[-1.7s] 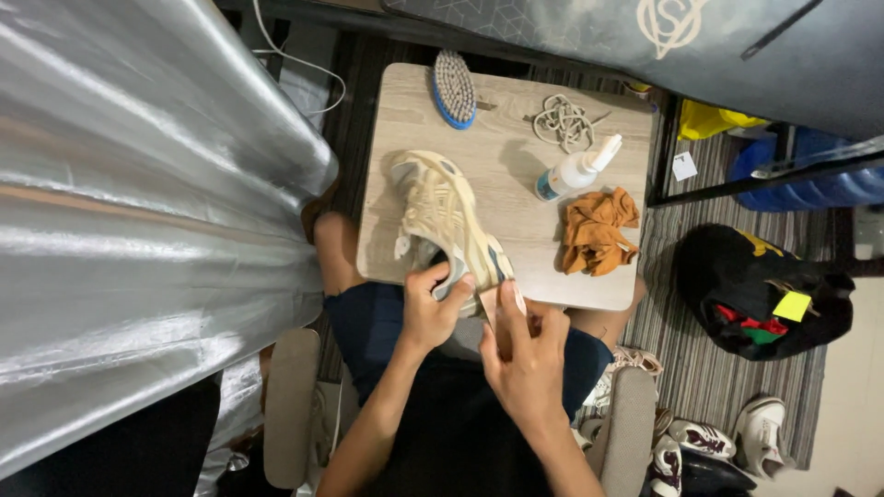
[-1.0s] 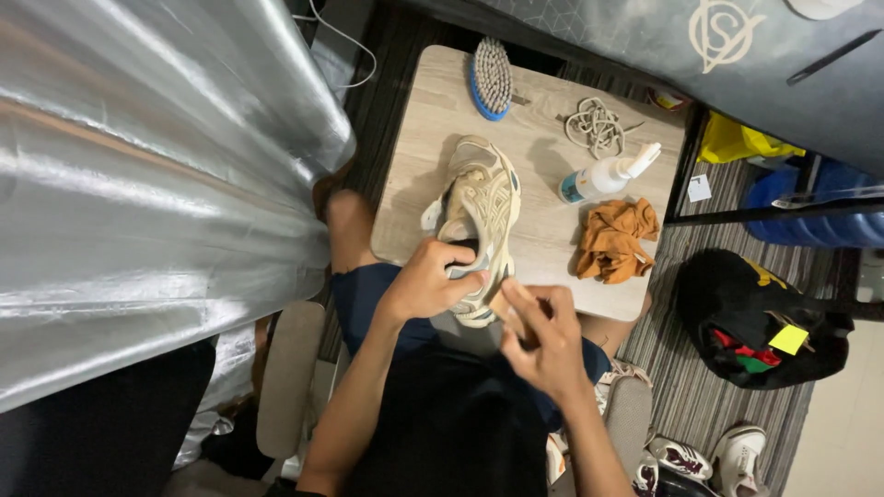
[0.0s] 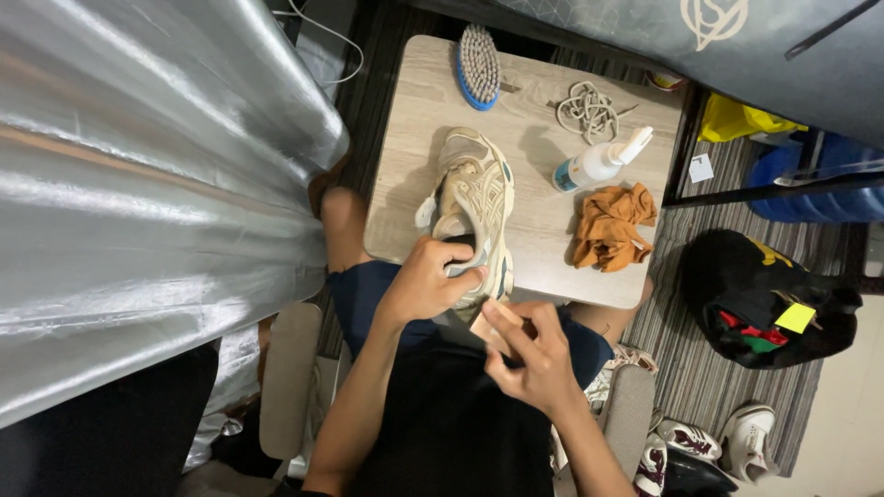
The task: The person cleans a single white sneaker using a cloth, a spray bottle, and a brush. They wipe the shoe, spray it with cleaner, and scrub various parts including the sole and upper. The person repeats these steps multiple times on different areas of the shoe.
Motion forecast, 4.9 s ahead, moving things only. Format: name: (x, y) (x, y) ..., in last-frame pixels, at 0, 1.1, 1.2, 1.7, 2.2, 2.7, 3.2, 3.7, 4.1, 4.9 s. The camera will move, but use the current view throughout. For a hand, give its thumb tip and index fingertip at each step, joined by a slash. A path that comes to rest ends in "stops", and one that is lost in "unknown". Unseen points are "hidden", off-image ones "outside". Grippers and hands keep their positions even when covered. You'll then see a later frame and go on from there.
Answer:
cream-white sneaker: (475, 218) (466, 210) (464, 209) (471, 215) (475, 217) (490, 241) (493, 225) (503, 231) (508, 220) (500, 225)
wooden scrub brush: (497, 333) (533, 299) (532, 283) (523, 298) (530, 253) (541, 294) (537, 264) (552, 277) (562, 257) (546, 266)
left hand: (484, 267)/(442, 276) (489, 258)/(492, 258) (488, 251)/(492, 253) (497, 231)/(475, 216) (504, 241)/(496, 231) (472, 228)/(487, 212) (501, 207)/(490, 221) (510, 214)/(508, 224) (511, 206)/(516, 211) (490, 191)/(505, 192)
right hand: (492, 341)/(488, 307) (516, 301)/(551, 271) (516, 285)/(550, 254) (496, 303)/(532, 281) (497, 261)/(537, 228) (506, 302)/(551, 279) (499, 268)/(545, 241) (513, 272)/(565, 252) (522, 255)/(575, 234) (511, 273)/(552, 255)

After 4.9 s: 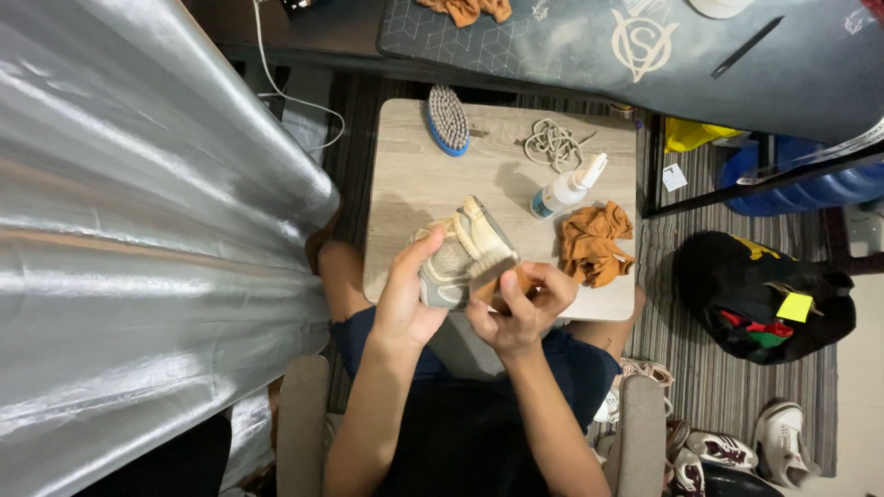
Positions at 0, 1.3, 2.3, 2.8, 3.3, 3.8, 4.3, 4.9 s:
cream-white sneaker: (459, 253) (445, 244) (441, 246) (457, 255) (467, 283) (471, 321) (465, 302) (462, 304)
wooden scrub brush: (504, 283) (487, 252) (483, 275) (495, 254) (485, 349) (499, 276) (507, 369) (512, 367)
left hand: (444, 223)/(459, 223) (460, 234)/(464, 246) (425, 220)/(443, 219) (483, 250)/(485, 262) (453, 269)/(480, 274) (464, 302)/(474, 305) (469, 310)/(466, 311) (473, 325)/(482, 333)
right hand: (475, 294)/(506, 272) (454, 250)/(486, 226) (449, 278)/(483, 254) (480, 253)/(502, 216) (473, 359)/(483, 312) (489, 291)/(482, 247) (500, 393)/(467, 343) (507, 391)/(477, 340)

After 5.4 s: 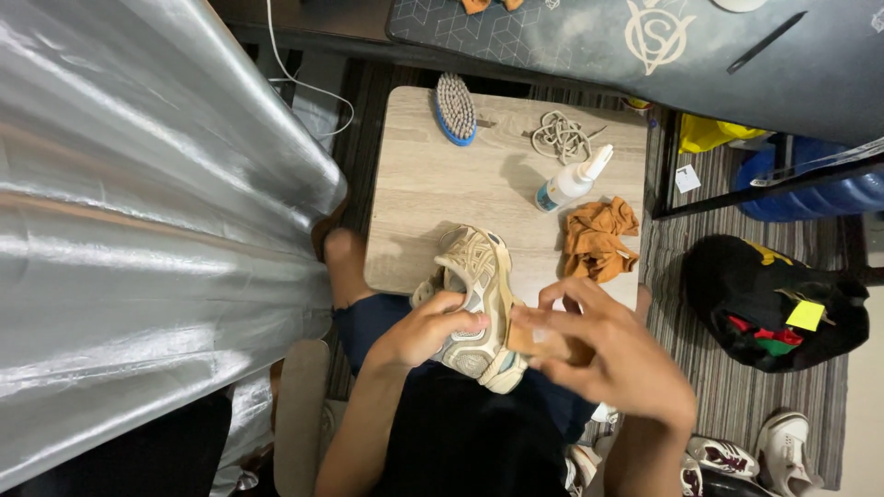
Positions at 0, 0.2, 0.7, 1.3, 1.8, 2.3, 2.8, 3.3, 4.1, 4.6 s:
cream-white sneaker: (479, 301) (483, 291) (494, 275) (482, 268) (487, 274) (487, 270) (471, 275) (467, 273) (430, 263) (433, 256)
wooden scrub brush: (544, 338) (502, 401) (560, 315) (548, 288) (551, 308) (547, 305) (553, 277) (553, 301) (537, 260) (532, 276)
left hand: (486, 317)/(493, 314) (482, 296)/(482, 295) (494, 278)/(508, 252) (498, 272)/(504, 264) (494, 263)/(503, 261) (491, 248)/(500, 253) (514, 278)/(505, 281) (505, 273)/(468, 274) (525, 246)/(513, 255) (522, 241)/(508, 253)
right hand: (537, 365)/(511, 316) (499, 435)/(489, 400) (532, 312)/(577, 302) (521, 281)/(550, 258) (515, 302)/(553, 282) (517, 305)/(553, 284) (523, 266)/(557, 241) (530, 294)/(563, 278) (534, 259)/(544, 240) (526, 278)/(539, 256)

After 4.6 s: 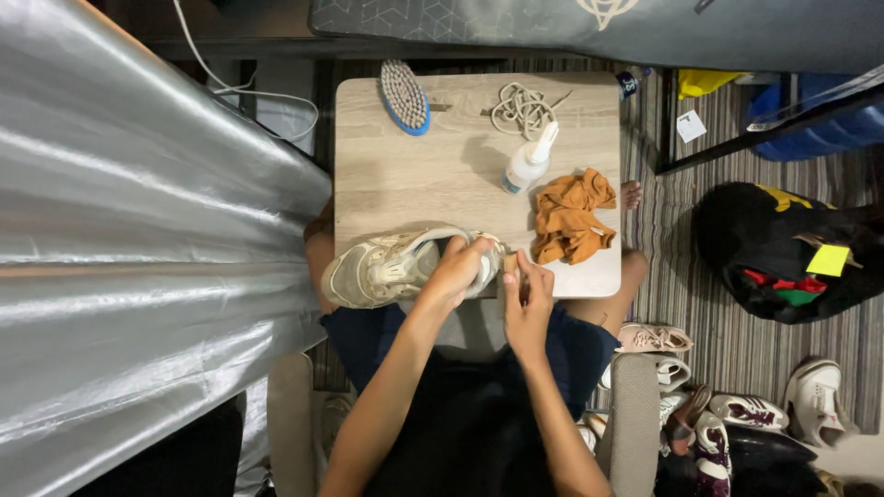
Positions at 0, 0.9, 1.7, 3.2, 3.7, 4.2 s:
cream-white sneaker: (409, 266) (402, 272) (384, 279) (389, 264) stops
wooden scrub brush: (515, 273) (506, 268) (481, 242) (490, 237) (497, 248) (493, 276)
left hand: (498, 242)/(487, 253) (501, 260)/(471, 258) (467, 239)/(462, 268) (491, 242)/(469, 271) (481, 241)/(467, 268) (484, 244)/(468, 273)
right hand: (509, 277)/(520, 252) (505, 268)/(513, 242) (484, 247)/(486, 223) (495, 242)/(501, 217) (500, 250)/(507, 229) (494, 286)/(502, 260)

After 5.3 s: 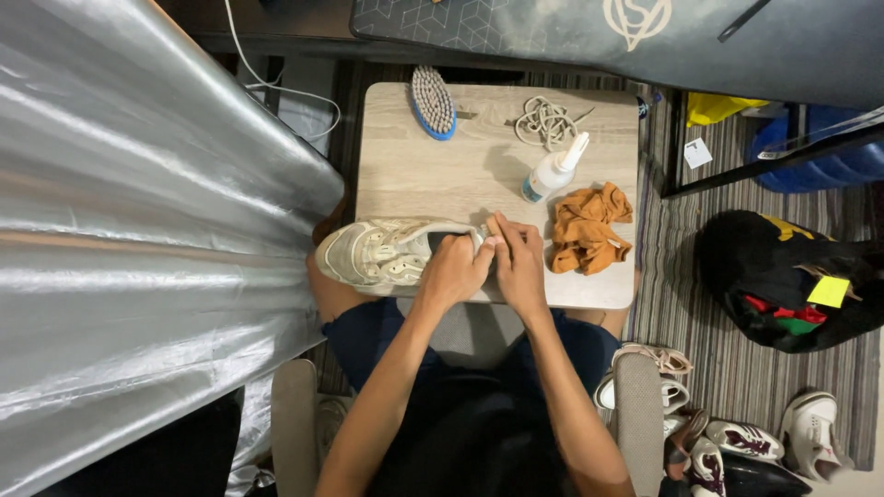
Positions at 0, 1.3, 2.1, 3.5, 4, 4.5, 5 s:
wooden scrub brush: (495, 232) (503, 265) (506, 247) (499, 257) (474, 285) (503, 270) (495, 277)
left hand: (492, 241)/(477, 271) (479, 227)/(474, 254) (474, 214)/(476, 234) (474, 200)/(475, 223) (476, 201)/(478, 221) (474, 199)/(477, 218) (473, 201)/(472, 213)
right hand: (496, 238)/(497, 213) (500, 268)/(513, 247) (497, 250)/(514, 233) (484, 261)/(509, 240) (457, 290)/(477, 266) (494, 275)/(509, 251) (482, 280)/(503, 257)

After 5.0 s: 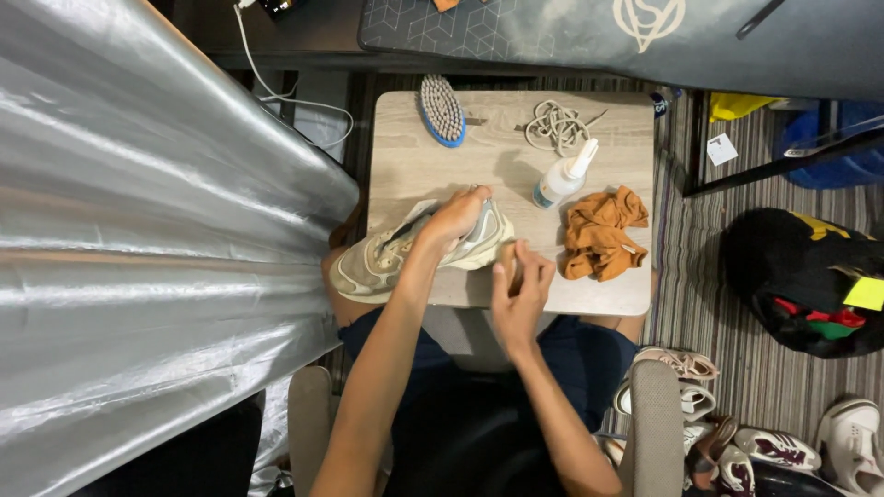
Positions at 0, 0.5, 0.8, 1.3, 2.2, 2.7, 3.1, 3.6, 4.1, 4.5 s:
cream-white sneaker: (417, 250) (419, 250) (419, 250) (434, 276) (423, 282) (424, 272) (419, 271) (425, 270) (435, 263) (423, 264)
wooden scrub brush: (511, 264) (510, 269) (523, 229) (534, 279) (490, 306) (487, 335) (486, 305) (483, 292) (490, 335) (488, 278)
left hand: (488, 188)/(488, 201) (489, 188)/(490, 205) (506, 206)/(502, 224) (490, 310)/(477, 329) (457, 324)/(474, 309) (453, 308)/(461, 314) (453, 311)/(468, 303) (456, 311)/(470, 303) (459, 302)/(473, 294) (465, 304)/(458, 323)
right hand: (498, 267)/(519, 244) (495, 272)/(518, 248) (520, 233)/(534, 211) (548, 271)/(544, 244) (475, 315)/(490, 276) (473, 348)/(485, 306) (471, 320)/(488, 277) (469, 305)/(482, 264) (478, 354)/(489, 311) (475, 292)/(488, 252)

